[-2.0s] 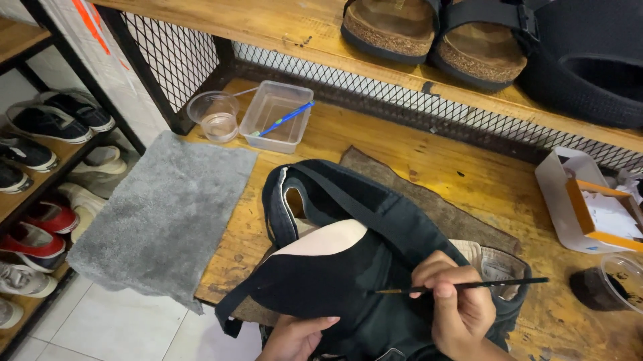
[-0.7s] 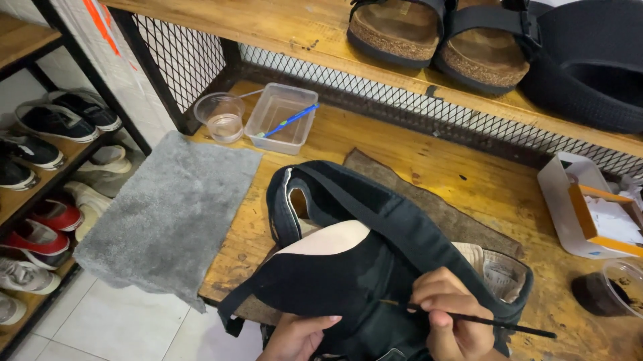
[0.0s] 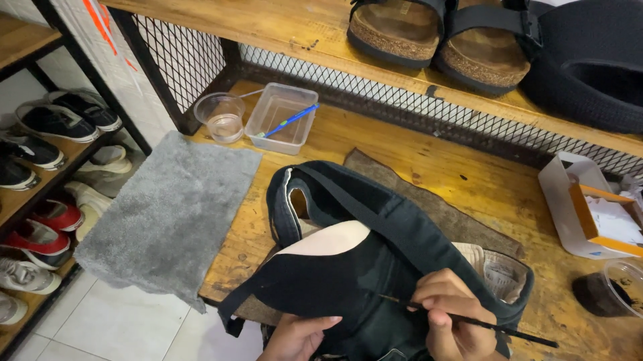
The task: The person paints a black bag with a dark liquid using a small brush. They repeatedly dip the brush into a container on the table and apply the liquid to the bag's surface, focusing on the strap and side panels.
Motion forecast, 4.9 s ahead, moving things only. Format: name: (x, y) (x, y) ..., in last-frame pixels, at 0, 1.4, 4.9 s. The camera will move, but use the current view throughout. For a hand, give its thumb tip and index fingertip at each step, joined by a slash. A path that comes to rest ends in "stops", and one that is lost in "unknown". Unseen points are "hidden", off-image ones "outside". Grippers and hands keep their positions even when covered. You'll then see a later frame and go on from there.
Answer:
thin black paintbrush: (467, 320) (459, 306) outside
right hand: (437, 312)/(429, 304) (443, 304)/(424, 302) outside

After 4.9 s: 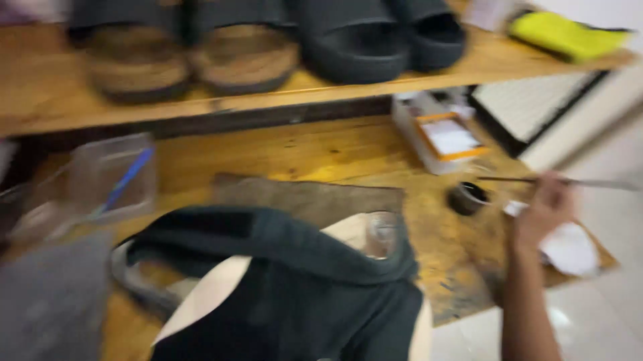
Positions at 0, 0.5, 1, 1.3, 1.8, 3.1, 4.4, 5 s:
thin black paintbrush: (556, 182) (361, 249) (306, 264) (300, 264) (300, 265) (306, 282) (324, 324) (329, 324)
right hand: (552, 175)/(543, 186) (360, 241)/(349, 261) (302, 264)/(295, 281) (296, 263)/(288, 280) (294, 266)/(286, 284) (297, 291)/(289, 301) (302, 338)/(298, 328) (306, 328)/(300, 320)

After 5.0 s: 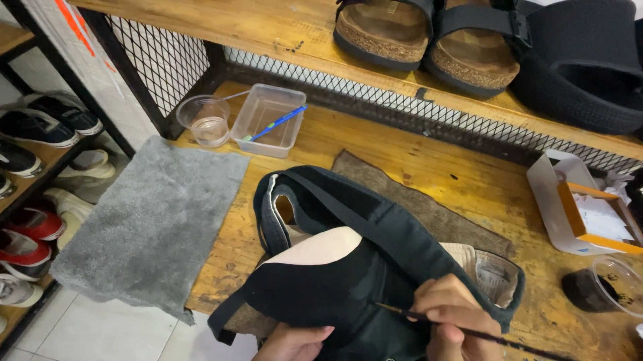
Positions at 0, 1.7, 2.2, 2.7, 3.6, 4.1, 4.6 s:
thin black paintbrush: (472, 333) outside outside (563, 288) (440, 264) (459, 276) (465, 289)
black and beige fabric bag: (369, 274) hidden hidden (362, 285) (375, 274) hidden hidden
right hand: (452, 325)/(432, 314) outside outside (586, 285)/(554, 291) (433, 262)/(417, 276) (443, 277)/(426, 281) (448, 287)/(429, 289)

